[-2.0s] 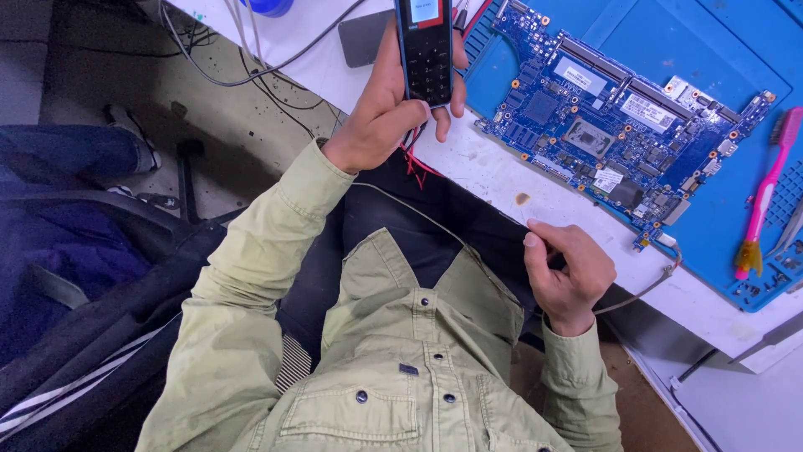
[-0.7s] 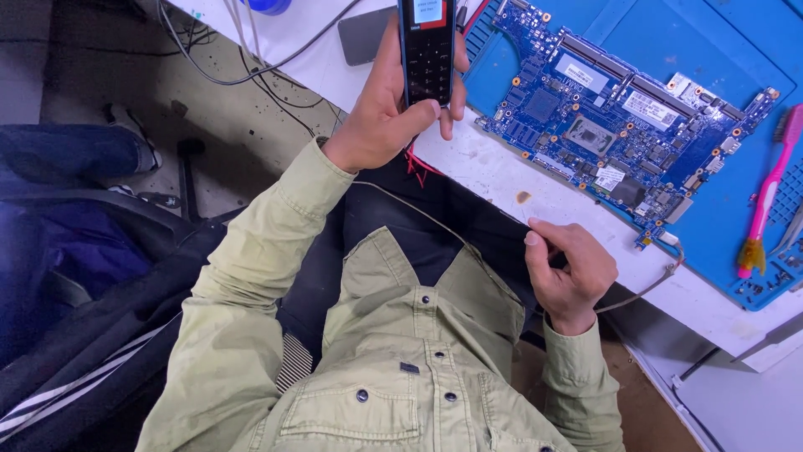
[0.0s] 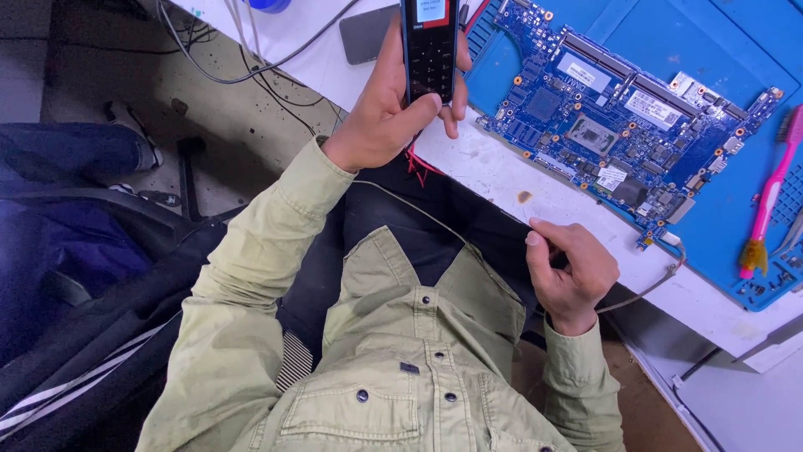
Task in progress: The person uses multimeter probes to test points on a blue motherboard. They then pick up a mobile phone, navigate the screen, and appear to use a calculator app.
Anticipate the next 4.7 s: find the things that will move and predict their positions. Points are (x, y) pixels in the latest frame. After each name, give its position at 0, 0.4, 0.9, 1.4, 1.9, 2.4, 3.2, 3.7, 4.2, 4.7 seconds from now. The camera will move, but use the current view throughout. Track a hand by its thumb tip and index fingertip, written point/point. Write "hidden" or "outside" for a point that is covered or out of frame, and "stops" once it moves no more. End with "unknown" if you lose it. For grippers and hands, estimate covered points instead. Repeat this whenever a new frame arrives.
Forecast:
left hand: (446, 91)/(451, 24) (446, 92)/(452, 26) (446, 91)/(449, 21) (449, 90)/(448, 19) (451, 102)/(449, 28) (444, 99)/(449, 22) (442, 100)/(448, 18) (443, 91)/(449, 24) (444, 81)/(450, 40) (439, 71)/(448, 25)

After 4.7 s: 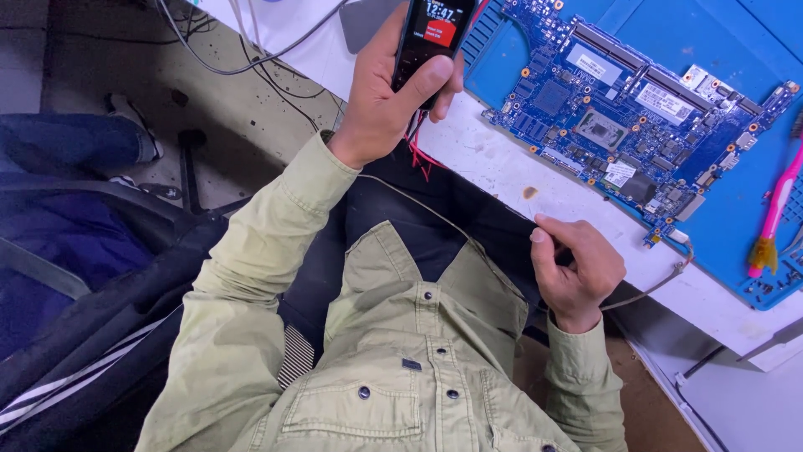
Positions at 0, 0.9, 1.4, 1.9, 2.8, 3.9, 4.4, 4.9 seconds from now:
black and blue keypad mobile phone: (433, 45) (433, 46) (433, 47) (430, 46) (428, 41) (437, 40) (439, 41) (450, 56)
left hand: (445, 64)/(455, 15) (448, 68)/(457, 14) (446, 62)/(459, 7) (376, 57)/(456, 17) (358, 67)/(452, 14) (416, 49)/(465, 13) (424, 65)/(465, 16) (448, 112)/(473, 20)
right hand: (541, 226)/(540, 220) (540, 226)/(539, 219) (540, 226)/(540, 219) (541, 225)/(541, 219) (541, 225)/(540, 219) (540, 225)/(540, 219) (538, 228)/(538, 219) (471, 195)/(483, 151)

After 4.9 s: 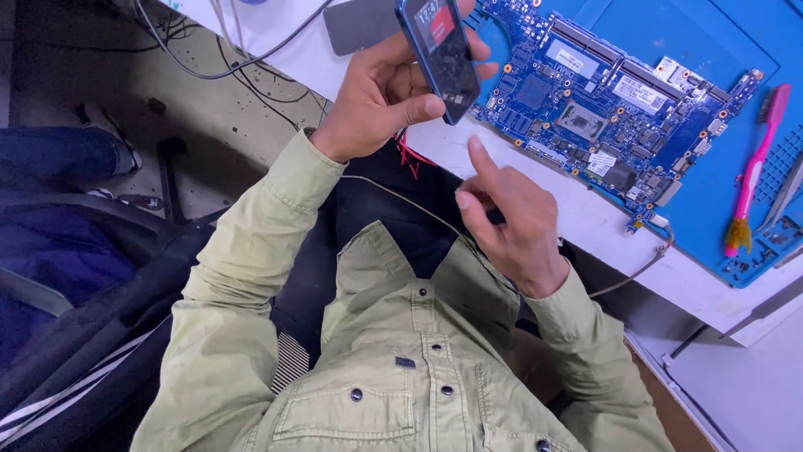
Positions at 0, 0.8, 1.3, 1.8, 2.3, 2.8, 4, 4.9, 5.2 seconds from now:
black and blue keypad mobile phone: (442, 53) (439, 47) (443, 43) (451, 40) (454, 39) (431, 35) (426, 24) (431, 30) (431, 34)
left hand: (441, 108)/(463, 17) (438, 106)/(465, 27) (438, 103)/(469, 23) (431, 91)/(478, 39) (425, 77)/(481, 49) (411, 44)/(455, 28) (423, 76)/(446, 3) (437, 94)/(451, 17) (435, 107)/(446, 24)
right hand: (464, 189)/(475, 146) (452, 164)/(457, 125) (442, 167)/(457, 125) (439, 170)/(455, 123) (434, 168)/(449, 118) (434, 167)/(445, 121) (435, 168)/(447, 123) (412, 188)/(417, 160) (396, 221)/(405, 185)

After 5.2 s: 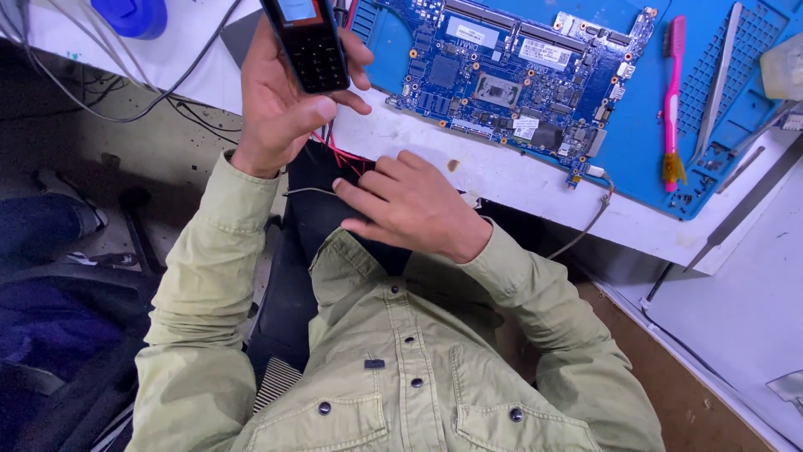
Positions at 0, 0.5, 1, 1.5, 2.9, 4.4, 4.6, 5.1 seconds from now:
black and blue keypad mobile phone: (307, 33) (441, 193) (442, 184) (422, 162) (460, 170) (457, 142) (438, 146) (438, 151)
left hand: (333, 104)/(321, 20) (444, 256)/(457, 217) (458, 225)/(462, 211) (461, 216)/(455, 186) (456, 191)/(490, 165) (435, 174)/(464, 118) (448, 175)/(433, 100) (455, 175)/(438, 102)
right hand: (339, 223)/(340, 186) (339, 328)/(367, 299) (339, 371)/(368, 334) (450, 217)/(453, 203) (727, 308)/(596, 281) (600, 392)/outside (548, 431)/(429, 382) (486, 144)/(493, 134)

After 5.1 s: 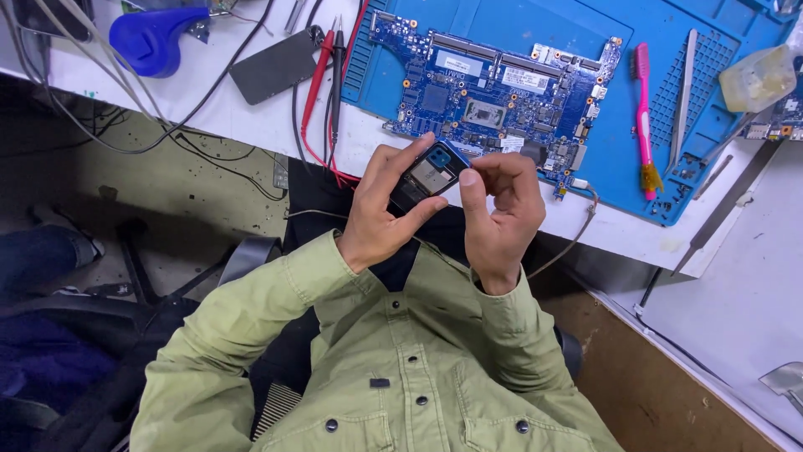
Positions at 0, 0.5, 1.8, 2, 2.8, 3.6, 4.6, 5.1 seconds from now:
black and blue keypad mobile phone: (428, 177) (428, 187) (423, 189) (426, 190) (436, 173) (425, 159) (465, 173) (455, 173)
left hand: (445, 198)/(426, 133) (418, 181)/(440, 152) (407, 174)/(435, 150) (420, 186)/(433, 143) (427, 200)/(423, 133) (432, 188)/(405, 121) (449, 270)/(443, 149) (435, 259)/(432, 145)
right hand: (471, 169)/(477, 160) (460, 174)/(463, 166) (441, 183)/(448, 175) (448, 182)/(457, 176) (489, 181)/(483, 141) (451, 178)/(453, 136) (447, 180)/(450, 153) (418, 208)/(439, 157)

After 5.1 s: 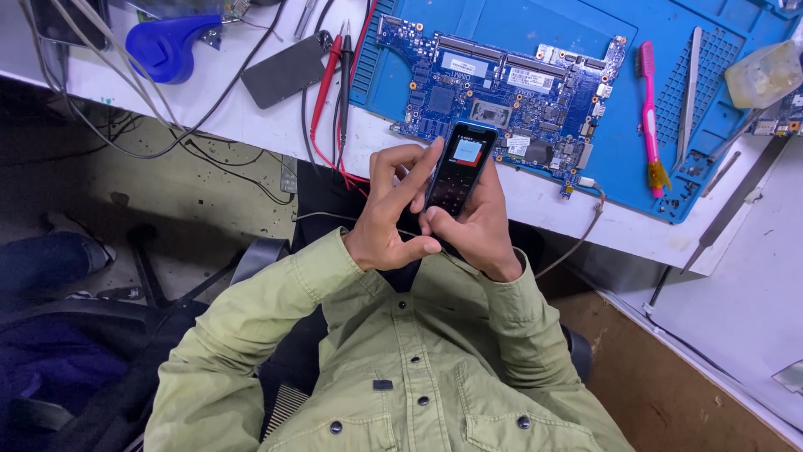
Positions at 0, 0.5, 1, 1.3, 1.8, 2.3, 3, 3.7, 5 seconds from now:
left hand: (441, 256)/(436, 143) (440, 243)/(431, 138) (459, 230)/(430, 131) (454, 233)/(431, 138) (454, 235)/(431, 137) (455, 234)/(432, 140) (459, 234)/(435, 139) (460, 232)/(436, 136) (463, 226)/(437, 135)
right hand: (424, 207)/(444, 156) (435, 207)/(437, 149) (478, 176)/(431, 162) stops

